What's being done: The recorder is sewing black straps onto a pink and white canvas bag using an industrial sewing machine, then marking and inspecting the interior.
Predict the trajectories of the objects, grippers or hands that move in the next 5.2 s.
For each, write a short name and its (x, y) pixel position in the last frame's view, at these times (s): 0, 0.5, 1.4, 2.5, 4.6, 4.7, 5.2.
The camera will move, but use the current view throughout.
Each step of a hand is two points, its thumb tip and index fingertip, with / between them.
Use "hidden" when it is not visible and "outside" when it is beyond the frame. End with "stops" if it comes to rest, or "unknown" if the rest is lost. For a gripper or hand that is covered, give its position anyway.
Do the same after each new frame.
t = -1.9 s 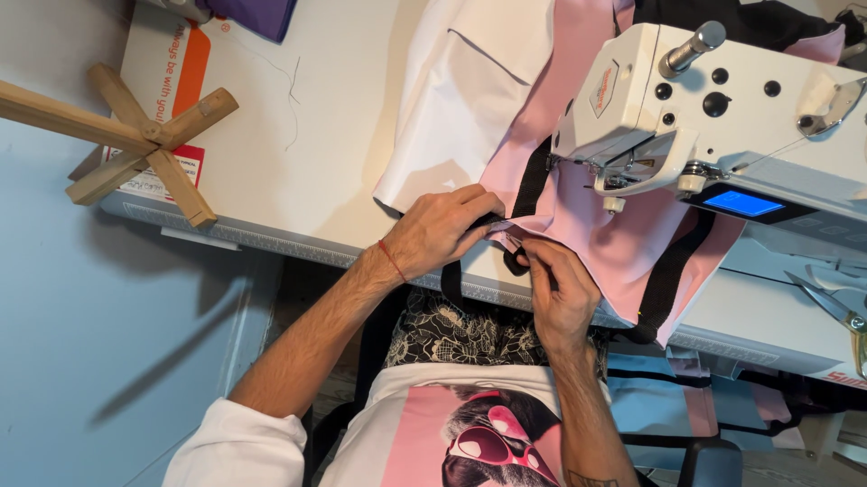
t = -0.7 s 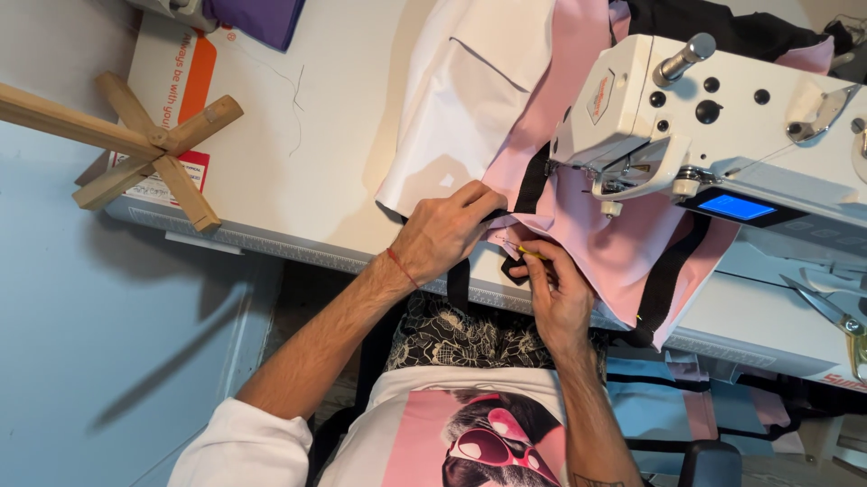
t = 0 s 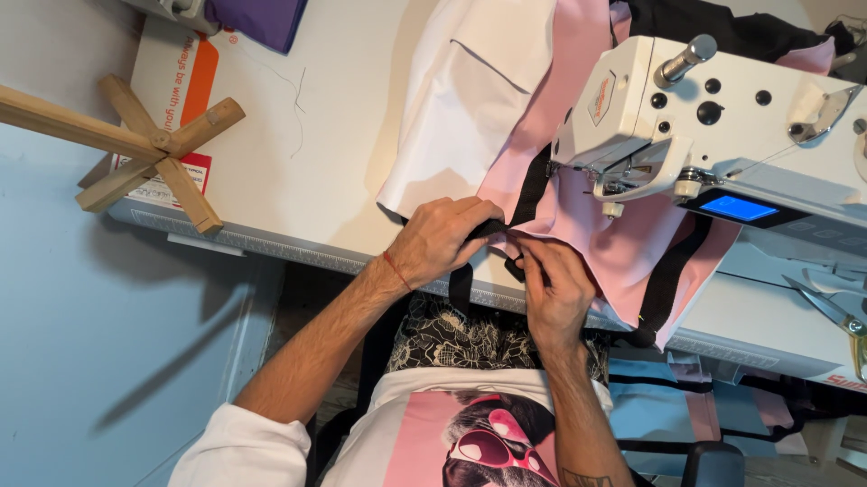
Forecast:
small yellow-handled seam ripper: (524, 245) (525, 243) hidden hidden hidden hidden (586, 262)
left hand: (491, 239)/(494, 217) (494, 223)/(498, 203) (492, 234)/(499, 209) (491, 248)/(502, 237) (498, 286)/(509, 262) (499, 287)/(510, 262) (489, 293)/(498, 271)
right hand: (528, 252)/(527, 235) (533, 253)/(533, 238) (530, 251)/(530, 233) (521, 288)/(525, 279) outside outside/(834, 391) (576, 274)/(581, 246)

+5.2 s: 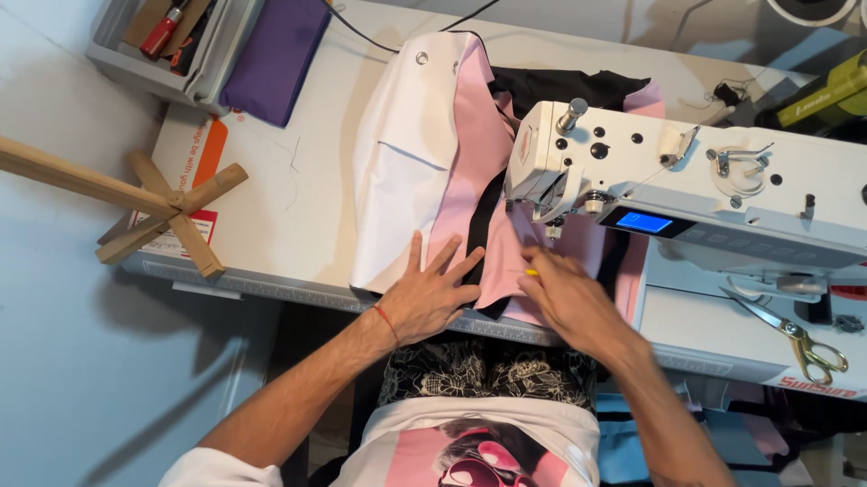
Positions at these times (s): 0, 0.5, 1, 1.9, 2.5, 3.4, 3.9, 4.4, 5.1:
pink and white canvas bag with black straps: (488, 192) (483, 197) (484, 188) (484, 186) (479, 185) (486, 186) (486, 203) (479, 144) (426, 80)
small yellow-handled seam ripper: (532, 272) (516, 246) (500, 244) (477, 226) (479, 241) (488, 240) (586, 307) (562, 229) hidden
left hand: (460, 313)/(466, 293) (461, 293)/(459, 262) (483, 221)/(476, 221) (482, 206)/(473, 207) (476, 234)/(480, 217) (474, 130)/(474, 123) (524, 94)/(530, 83) (444, 180)/(436, 96) (439, 182)/(442, 154)
right hand: (524, 281)/(528, 260) (515, 256)/(513, 245) (504, 253)/(502, 241) (482, 240)/(485, 226) (484, 250)/(487, 238) (489, 244)/(496, 247) (574, 310)/(586, 306) (533, 250)/(565, 233) (561, 216)/(562, 205)

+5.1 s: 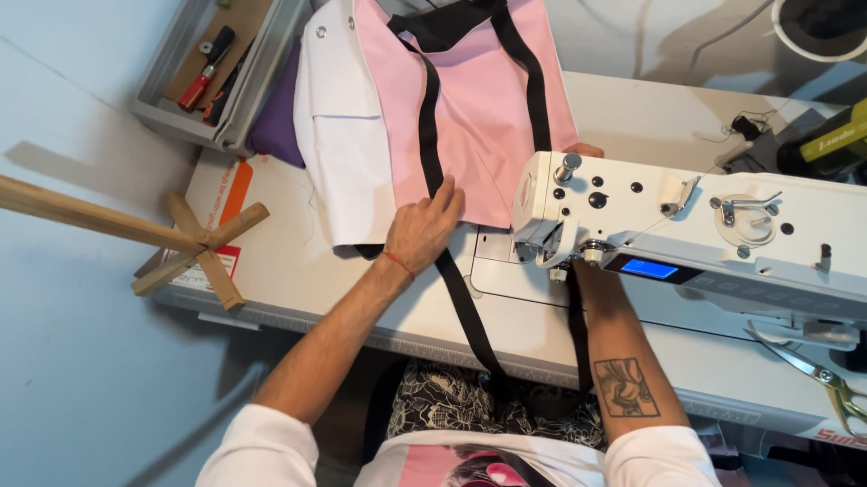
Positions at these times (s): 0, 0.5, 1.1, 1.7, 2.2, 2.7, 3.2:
pink and white canvas bag with black straps: (440, 119) (420, 92) (416, 102) (414, 78) (420, 78) (407, 71) (405, 87)
left hand: (451, 217)/(453, 190) (401, 136)/(403, 130) (418, 195)/(421, 162) (413, 140)/(419, 125) (392, 128)/(407, 102) (377, 105)/(390, 82) (407, 152)/(446, 142)
right hand: (574, 248)/(575, 237) (559, 277)/(557, 269) (531, 317)/(527, 327) (433, 171)/(446, 156) (442, 182)/(448, 193) (448, 212)/(458, 225) (462, 289)/(481, 291)

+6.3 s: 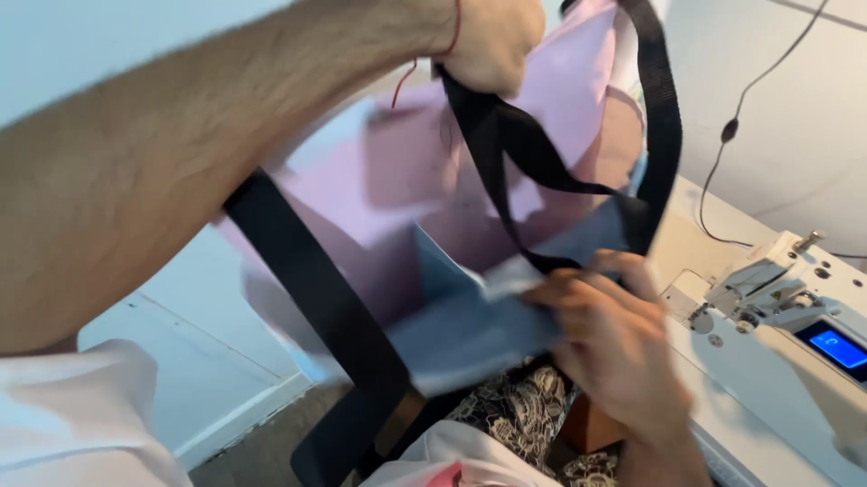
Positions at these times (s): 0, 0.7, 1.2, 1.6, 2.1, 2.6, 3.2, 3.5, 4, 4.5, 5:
pink and white canvas bag with black straps: (447, 223) (594, 394) (609, 403) (613, 430) (613, 447) (636, 452) (638, 467) (650, 462) (681, 456) outside outside
left hand: (519, 59)/(490, 36) (664, 326)/(662, 306) (548, 473)/(554, 459) (497, 444)/(508, 440) (557, 441)/(549, 429) (586, 449)/(577, 441) (533, 448)/(539, 441) (575, 456)/(584, 441) (659, 481)/(664, 456) outside outside
right hand: (551, 331)/(572, 325) outside outside outside outside outside outside outside outside outside outside

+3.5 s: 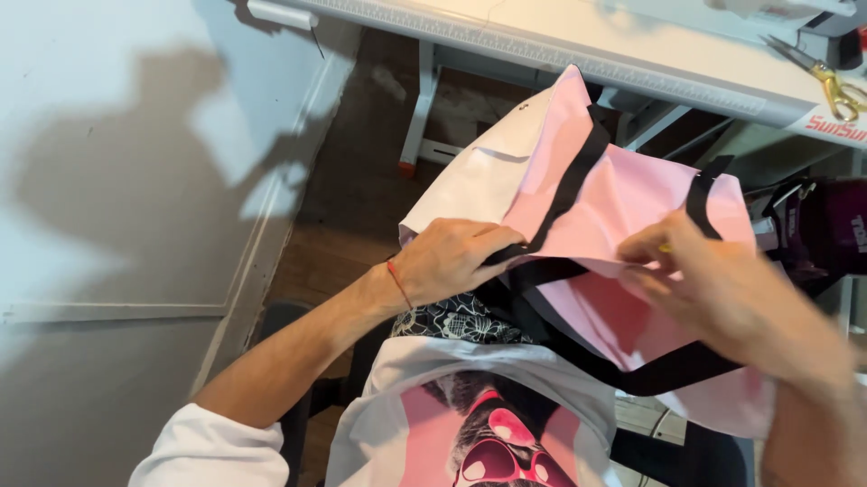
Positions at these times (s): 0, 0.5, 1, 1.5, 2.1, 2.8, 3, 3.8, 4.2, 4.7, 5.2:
pink and white canvas bag with black straps: (596, 230) (630, 270) (638, 280) (629, 254) (631, 250) (626, 253) (620, 256) (634, 287) (634, 271) (628, 257) (619, 252)
small yellow-handled seam ripper: (665, 248) (670, 314) (676, 389) (595, 331) (595, 308) (571, 302) (585, 320) (658, 412) (604, 328) (589, 323) (579, 323)
left hand: (513, 264)/(518, 243) (604, 336)/(607, 298) (587, 337)/(626, 343) (553, 331)/(566, 303) (546, 315)/(569, 290) (541, 317)/(567, 296) (530, 316)/(571, 296) (562, 353)/(614, 331) (557, 332)/(603, 315) (544, 315)/(591, 309) (531, 310)/(583, 307)
right hand: (625, 281)/(638, 245) (667, 364)/(715, 410) (658, 413)/(639, 363) (610, 371)/(604, 330) (609, 328)/(609, 302) (591, 321)/(585, 297) (578, 317)/(571, 301) (605, 443)/(651, 396) (593, 337)/(607, 315) (590, 329)/(595, 309) (582, 336)/(577, 313)

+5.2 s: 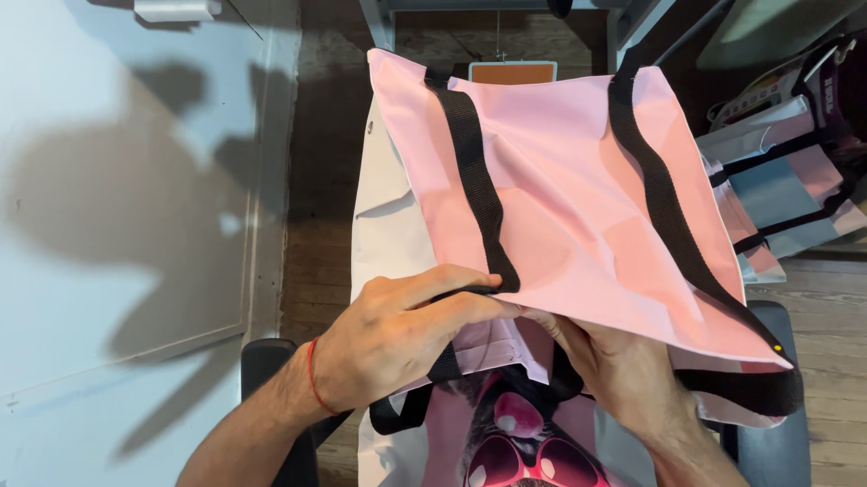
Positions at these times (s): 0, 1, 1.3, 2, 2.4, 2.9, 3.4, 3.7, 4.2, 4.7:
pink and white canvas bag with black straps: (549, 223) (543, 227) (540, 227) (546, 240) (522, 235) (541, 287) outside outside outside (669, 486)
small yellow-handled seam ripper: (531, 308) (515, 310) (531, 301) (526, 303) (521, 288) (627, 353) (655, 414) (678, 463) outside (671, 480)
left hand: (457, 317)/(504, 305) (457, 316)/(501, 300) (455, 309)/(492, 293) (466, 315)/(501, 299) (460, 287)/(483, 267) (473, 339)/(503, 315) outside outside outside outside
right hand: (542, 318)/(532, 295) (531, 326)/(516, 293) (540, 319)/(533, 292) (537, 319)/(525, 291) (523, 303)/(518, 287) (659, 382)/(647, 351) outside outside outside outside/(657, 444)

